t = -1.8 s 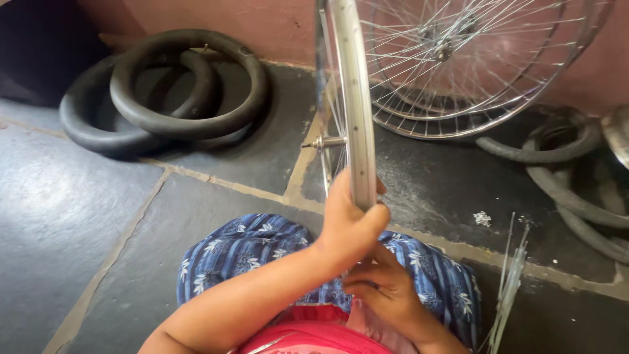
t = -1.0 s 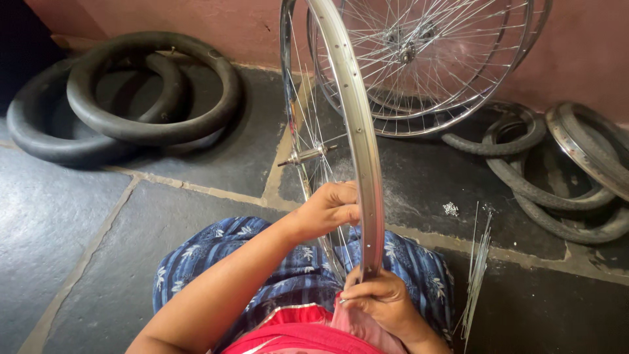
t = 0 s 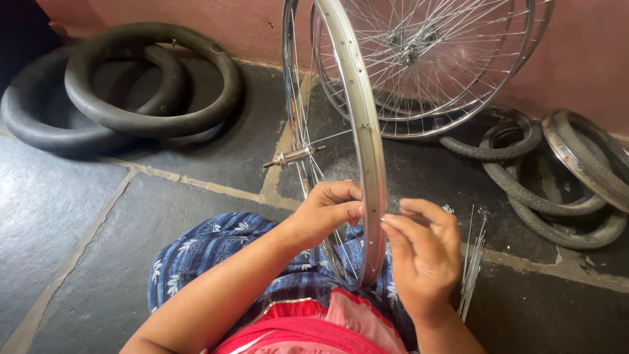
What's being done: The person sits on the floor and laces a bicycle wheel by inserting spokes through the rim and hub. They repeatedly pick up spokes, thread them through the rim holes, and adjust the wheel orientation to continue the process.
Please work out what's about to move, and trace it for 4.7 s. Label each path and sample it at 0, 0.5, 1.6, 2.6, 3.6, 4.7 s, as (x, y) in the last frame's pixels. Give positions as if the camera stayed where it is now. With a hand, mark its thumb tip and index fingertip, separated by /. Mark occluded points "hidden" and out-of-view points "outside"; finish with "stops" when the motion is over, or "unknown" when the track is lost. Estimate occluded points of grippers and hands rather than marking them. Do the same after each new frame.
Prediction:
partly laced silver bicycle wheel: (329, 148) (331, 144) (334, 142) (329, 137) (325, 134) (323, 127)
small metal spoke nipple: (382, 219) (378, 205) hidden hidden hidden hidden
left hand: (364, 209)/(368, 209) (369, 203)/(372, 202) (375, 197)/(384, 201) (365, 197)/(376, 199) (361, 195)/(366, 190) (359, 189)/(371, 186)
right hand: (386, 225)/(393, 217) (382, 208)/(386, 200) (389, 216)/(390, 204) (382, 240)/(410, 232) (381, 243)/(407, 239) (380, 243)/(405, 237)

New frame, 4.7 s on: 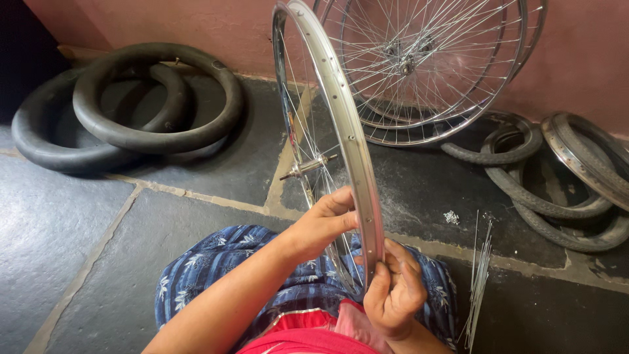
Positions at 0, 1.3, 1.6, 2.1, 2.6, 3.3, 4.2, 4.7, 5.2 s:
partly laced silver bicycle wheel: (324, 157) (283, 146) (297, 145) (304, 145) (302, 140) (306, 143) (314, 148) (326, 155) (290, 159)
left hand: (360, 216)/(372, 213) (201, 192)/(214, 142) (212, 177)/(227, 134) (220, 179)/(234, 137) (219, 167)/(237, 123) (240, 200)/(253, 143) (268, 250)/(263, 212) (302, 181)/(295, 143) (230, 238)/(235, 190)
right hand: (383, 266)/(405, 262) (308, 214)/(297, 202) (301, 223)/(288, 210) (367, 104)/(370, 94) (322, 204)/(312, 183) (305, 155)/(293, 135) (312, 156)/(312, 147) (309, 164)/(311, 158) (362, 195)/(360, 191)

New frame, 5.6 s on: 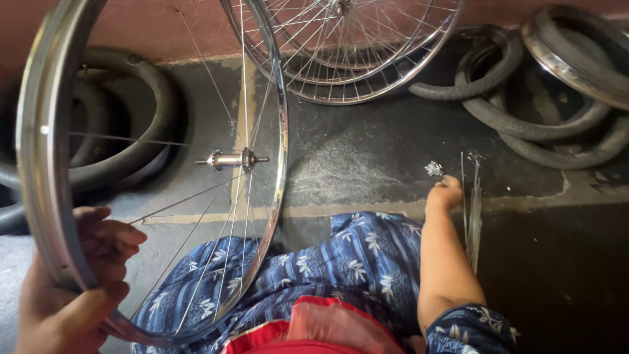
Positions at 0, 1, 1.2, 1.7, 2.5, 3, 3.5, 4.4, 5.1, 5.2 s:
partly laced silver bicycle wheel: (197, 155) (212, 159) (221, 154) (266, 136) (202, 133) (194, 143) (216, 147) (293, 135) stops
left hand: (117, 293)/(104, 210) (119, 265)/(139, 205) (158, 256)/(164, 221) (273, 200)/(271, 171) (85, 203)/(87, 148) (81, 221)/(79, 165) (169, 225)/(155, 169) (329, 199)/(336, 181) (340, 200)/(347, 200) (337, 196)/(345, 194)
right hand: (442, 180)/(444, 172) (459, 173)/(460, 171) (425, 187)/(428, 182) (330, 254)/(327, 250) (388, 216)/(388, 213) (390, 221)/(391, 218) (393, 214)/(393, 210) (352, 264)/(348, 258) (351, 274)/(345, 270) (351, 272)/(345, 267)

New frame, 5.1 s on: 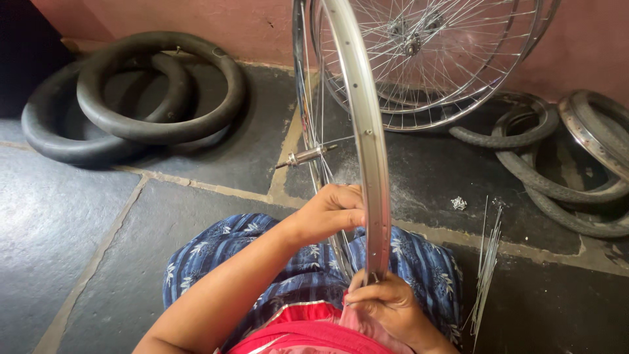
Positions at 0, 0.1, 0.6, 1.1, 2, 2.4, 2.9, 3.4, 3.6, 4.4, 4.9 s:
partly laced silver bicycle wheel: (334, 148) (330, 148) (332, 144) (335, 145) (330, 145) (331, 145) (326, 143) (326, 142) stops
small metal spoke nipple: hidden hidden (417, 236) (392, 210) hidden hidden hidden hidden hidden hidden hidden
left hand: (367, 223)/(372, 226) (364, 218)/(371, 218) (373, 214)/(378, 213) (378, 214)/(382, 210) (375, 212)/(380, 212) (378, 211)/(383, 211) (369, 211)/(379, 203) (367, 214)/(380, 209) (372, 209)/(385, 210) (367, 205)/(380, 213) (365, 208)/(377, 212)
right hand: (355, 307)/(349, 302) (355, 305)/(350, 298) (422, 243)/(425, 233) (394, 218)/(397, 210) (388, 218)/(390, 213) (392, 218)/(394, 212) (385, 224)/(379, 216) (389, 231)/(404, 218) (387, 243)/(412, 222) (381, 255)/(411, 241) (380, 253)/(405, 243)

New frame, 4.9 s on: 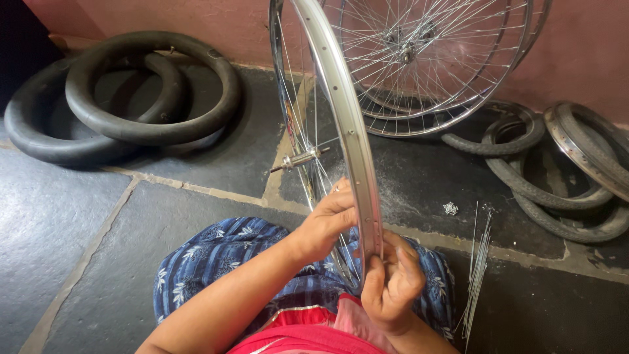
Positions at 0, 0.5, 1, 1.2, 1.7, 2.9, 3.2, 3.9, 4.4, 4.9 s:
partly laced silver bicycle wheel: (322, 151) (311, 146) (267, 131) (270, 134) (292, 130) (312, 135) (309, 137) (291, 148) (254, 145) (244, 147)
left hand: (363, 216)/(375, 220) (344, 213)/(321, 162) (181, 192)/(185, 158) (175, 192)/(179, 166) (205, 163)/(213, 135) (254, 236)/(269, 198) (276, 252)/(274, 241) (243, 237)/(260, 200) (184, 243)/(195, 180) (163, 240)/(170, 188)
right hand: (377, 259)/(402, 250) (330, 235)/(334, 222) (310, 199)/(301, 189) (301, 193)/(291, 180) (287, 206)/(278, 196) (304, 146)/(304, 135) (313, 144)/(311, 138) (331, 191)/(328, 183) (438, 231)/(443, 227) (429, 232)/(433, 235)

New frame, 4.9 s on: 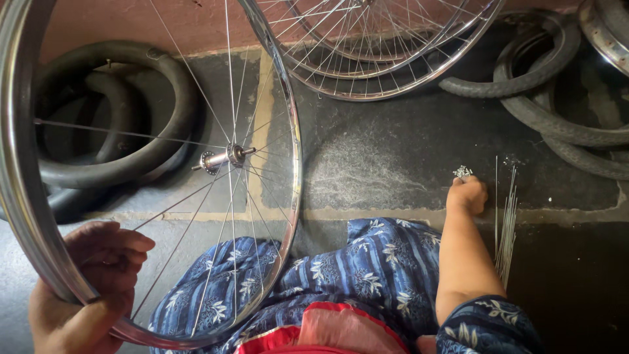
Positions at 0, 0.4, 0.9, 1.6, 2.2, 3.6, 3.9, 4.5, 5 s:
partly laced silver bicycle wheel: (192, 155) (209, 152) (276, 130) (308, 122) (287, 131) (280, 135) (278, 138) (269, 142) (234, 132)
left hand: (118, 296)/(114, 232) (169, 269)/(171, 214) (326, 188)/(316, 161) (358, 174)/(360, 167) (343, 179)/(351, 181) (340, 175)/(349, 176) (338, 175)/(349, 177) (331, 173)/(340, 176) (268, 153)/(248, 130)
right hand: (455, 179)/(461, 181) (454, 175)/(464, 166) (357, 257)/(352, 253) (365, 265)/(364, 256) (361, 277)/(357, 271) (364, 275)/(367, 267) (368, 273)/(369, 268) (362, 269)/(360, 263) (283, 266)/(280, 259)

